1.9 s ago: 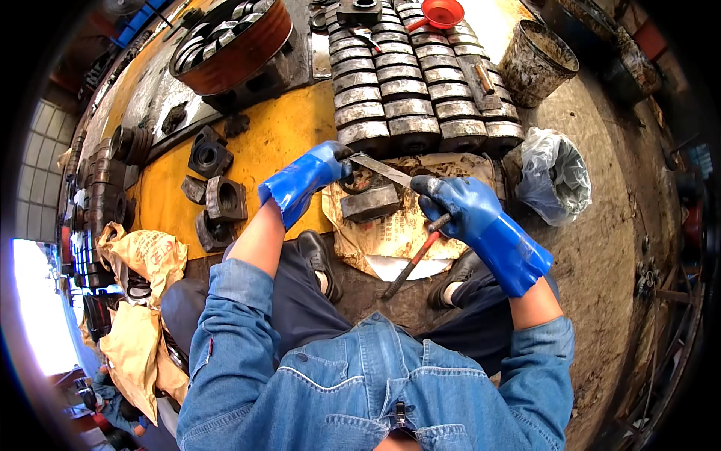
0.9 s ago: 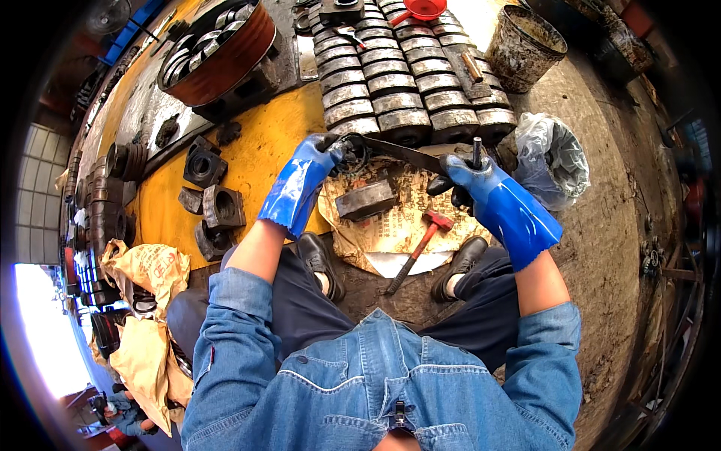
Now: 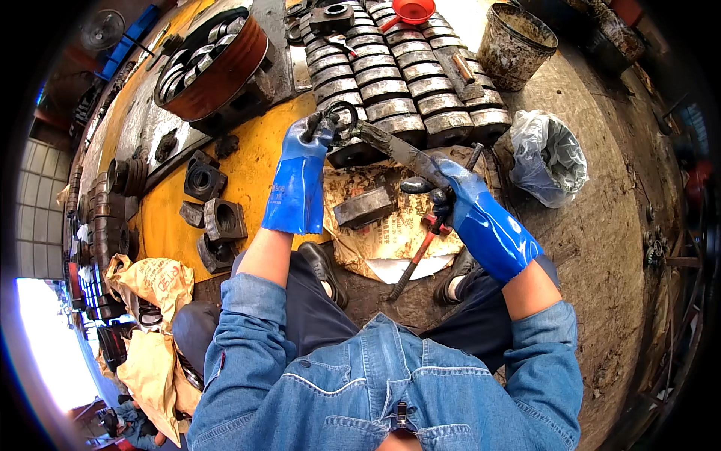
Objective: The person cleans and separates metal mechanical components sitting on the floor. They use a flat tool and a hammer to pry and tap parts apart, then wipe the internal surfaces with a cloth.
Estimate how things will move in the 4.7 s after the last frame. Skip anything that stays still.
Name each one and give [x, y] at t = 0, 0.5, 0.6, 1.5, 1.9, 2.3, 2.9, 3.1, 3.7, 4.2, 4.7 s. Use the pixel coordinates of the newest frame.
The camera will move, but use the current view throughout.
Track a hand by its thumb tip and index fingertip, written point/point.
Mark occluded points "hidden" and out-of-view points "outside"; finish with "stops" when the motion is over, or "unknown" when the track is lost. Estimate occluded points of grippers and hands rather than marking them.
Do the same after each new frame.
flat metal scraper with T-handle: [415, 159] [396, 157] [392, 157] [452, 134] [560, 171] [526, 167] [408, 157] [406, 150] [396, 177] [389, 176] [375, 187]
greasy black metal ring: [339, 121] [332, 108] [330, 105] [331, 110] [353, 138] [343, 137] [343, 121] [347, 121] [339, 162] [347, 175] [337, 182]
left hand: [332, 124]/[328, 118] [327, 112]/[324, 103] [325, 112]/[322, 103] [313, 116]/[321, 110] [341, 140]/[341, 134] [331, 137]/[332, 131] [332, 120]/[333, 114] [340, 134]/[342, 126] [354, 157]/[352, 158] [338, 161]/[341, 160] [333, 170]/[334, 168]
right hand: [435, 156]/[425, 158] [425, 157]/[414, 166] [421, 156]/[395, 172] [484, 150]/[448, 156] [551, 174]/[552, 178] [506, 190]/[510, 186] [446, 157]/[432, 163] [439, 152]/[436, 164] [426, 184]/[421, 190] [413, 210]/[407, 187] [411, 219]/[390, 195]

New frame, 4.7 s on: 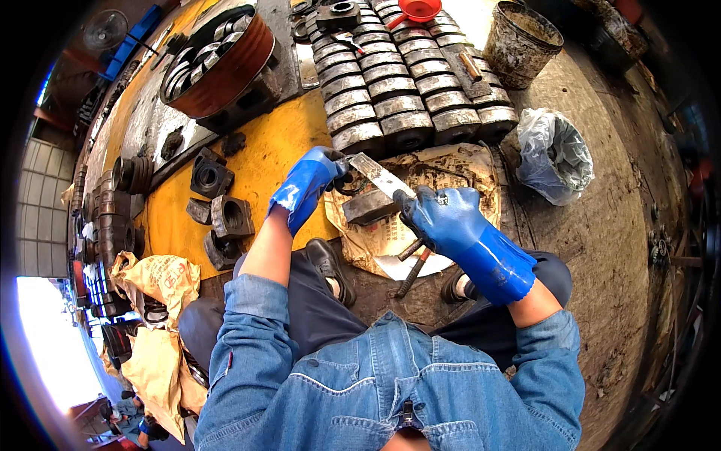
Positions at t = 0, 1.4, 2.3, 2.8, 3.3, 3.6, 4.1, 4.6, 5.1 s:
flat metal scraper with T-handle: [388, 183] [391, 175] [422, 164] [420, 164] [407, 162] [397, 159] [402, 156] [409, 147] [419, 148]
greasy black metal ring: [348, 178] [354, 173] [355, 153] [355, 142] [347, 122] [341, 109] [328, 111] [355, 125] [358, 128]
left hand: [344, 167]/[345, 164] [341, 159]/[346, 156] [347, 142]/[343, 140] [344, 135]/[339, 129] [343, 125]/[339, 115] [336, 119]/[336, 105] [319, 116]/[323, 108] [342, 127]/[349, 120] [348, 130]/[352, 124]
right hand: [423, 215]/[402, 191] [429, 206]/[416, 187] [447, 181]/[447, 180] [440, 174]/[441, 183] [429, 180]/[424, 180] [424, 171]/[405, 177] [439, 166]/[415, 179] [447, 157]/[426, 161] [460, 159]/[443, 160]

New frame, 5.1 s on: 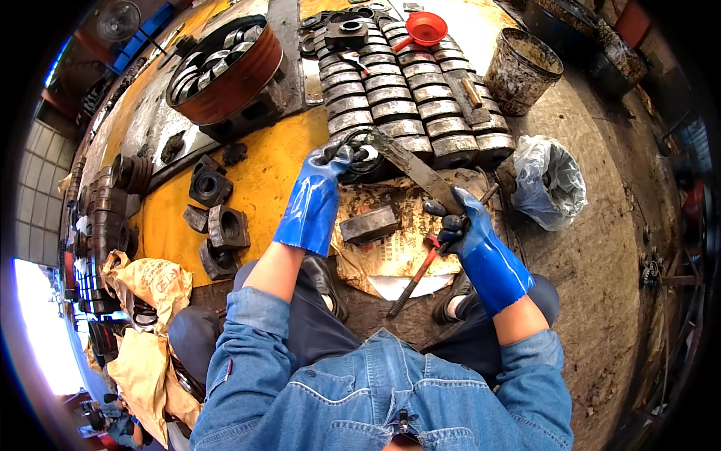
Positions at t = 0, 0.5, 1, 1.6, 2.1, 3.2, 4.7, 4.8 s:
flat metal scraper with T-handle: [419, 173] [475, 174] [538, 199] [455, 175] [485, 141] [448, 198] [374, 214] [373, 209]
greasy black metal ring: [362, 150] [360, 168] [342, 168] [374, 148] [432, 114] hidden hidden hidden
left hand: [352, 151]/[356, 145] [357, 176]/[361, 158] [337, 166]/[338, 161] [350, 148]/[363, 147] [381, 166]/[398, 182] [350, 178]/[359, 185] [382, 229]/[399, 232] [388, 224]/[406, 234]
right hand: [458, 185]/[442, 185] [502, 183]/[489, 187] [536, 215]/[540, 219] [493, 181]/[483, 182] [524, 145]/[514, 159] [470, 196]/[456, 203] [382, 219]/[382, 213] [386, 213]/[391, 210]

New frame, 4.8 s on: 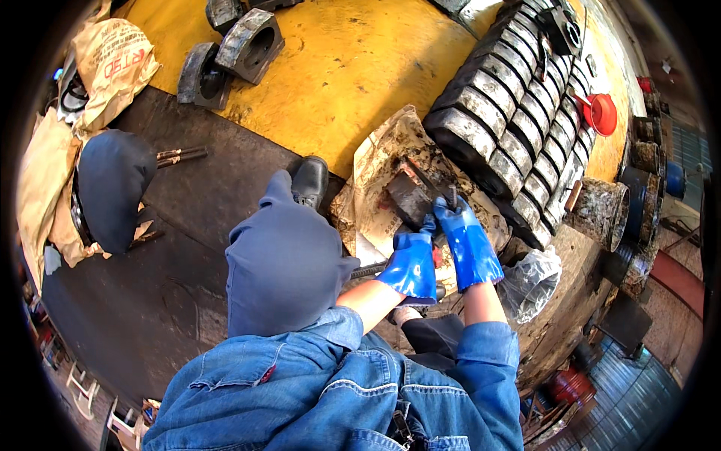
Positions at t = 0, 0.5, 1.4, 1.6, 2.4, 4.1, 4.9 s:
flat metal scraper with T-handle: [426, 182] [457, 212] [501, 207] [501, 170] [417, 151] [400, 149] [410, 156]
square metal bearing housing: [409, 197] [440, 203] [385, 167] stops
bent metal rod with hooked handle: [475, 226] [475, 226] [475, 226] [475, 226] [461, 219] [407, 206] [418, 211]
left hand: [436, 223]/[433, 237] [436, 204]/[421, 202] [485, 234]/[479, 228] [485, 141]/[468, 163] [406, 147]/[406, 134] [386, 135]/[386, 134] [407, 149]/[400, 136]
right hand: [436, 202]/[438, 199] [455, 217]/[442, 214] [460, 230]/[466, 215] [493, 226]/[496, 208] [453, 241]/[453, 249] [399, 221]/[397, 216] [416, 228]/[411, 227]

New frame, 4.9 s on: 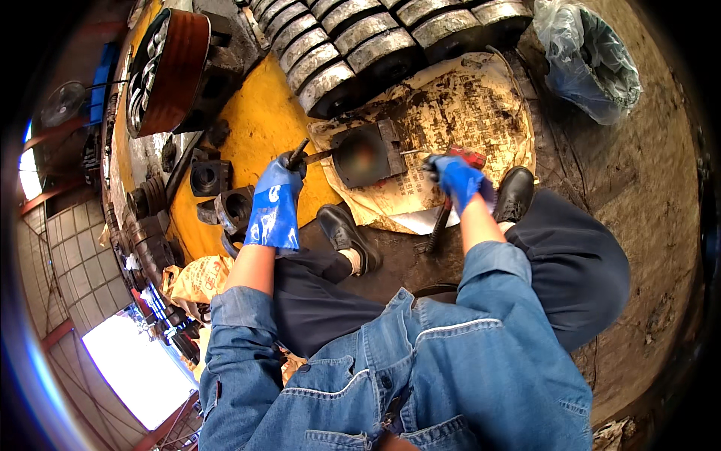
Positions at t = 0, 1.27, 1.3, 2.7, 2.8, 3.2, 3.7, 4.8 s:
bent metal rod with hooked handle: [417, 150] [439, 131] [436, 130] [409, 139] [408, 137] [419, 132] [431, 129] [454, 114]
right hand: [431, 161]/[429, 165] [450, 133]/[445, 145] [447, 136]/[443, 149] [413, 160]/[416, 158] [409, 153]/[414, 157] [438, 147]/[437, 146] [438, 142]/[437, 146] [472, 127]/[468, 128]

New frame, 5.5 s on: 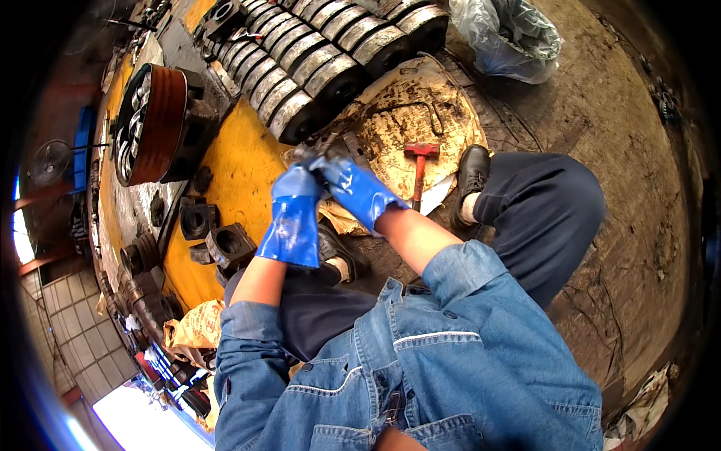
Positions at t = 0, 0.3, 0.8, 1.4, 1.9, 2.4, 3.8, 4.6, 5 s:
flat metal scraper with T-handle: [322, 150] [370, 124] [379, 162] [371, 148] [380, 127] [377, 127] [372, 136] stops
square metal bearing housing: [349, 152] [341, 167] [334, 171] [334, 174] [337, 175] stops
left hand: [318, 174]/[311, 158] [325, 170]/[321, 156] [315, 192]/[315, 208] [317, 190]/[322, 199] [320, 190]/[325, 199] [320, 194]/[324, 206] [315, 195]/[318, 208] stops
right hand: [325, 177]/[319, 165] [387, 135]/[377, 137] [393, 165]/[401, 174] [380, 147]/[389, 158] [399, 121]/[397, 119] [399, 122]/[390, 122] [391, 136]/[387, 134] [388, 133]/[391, 135] [394, 136]/[392, 136]

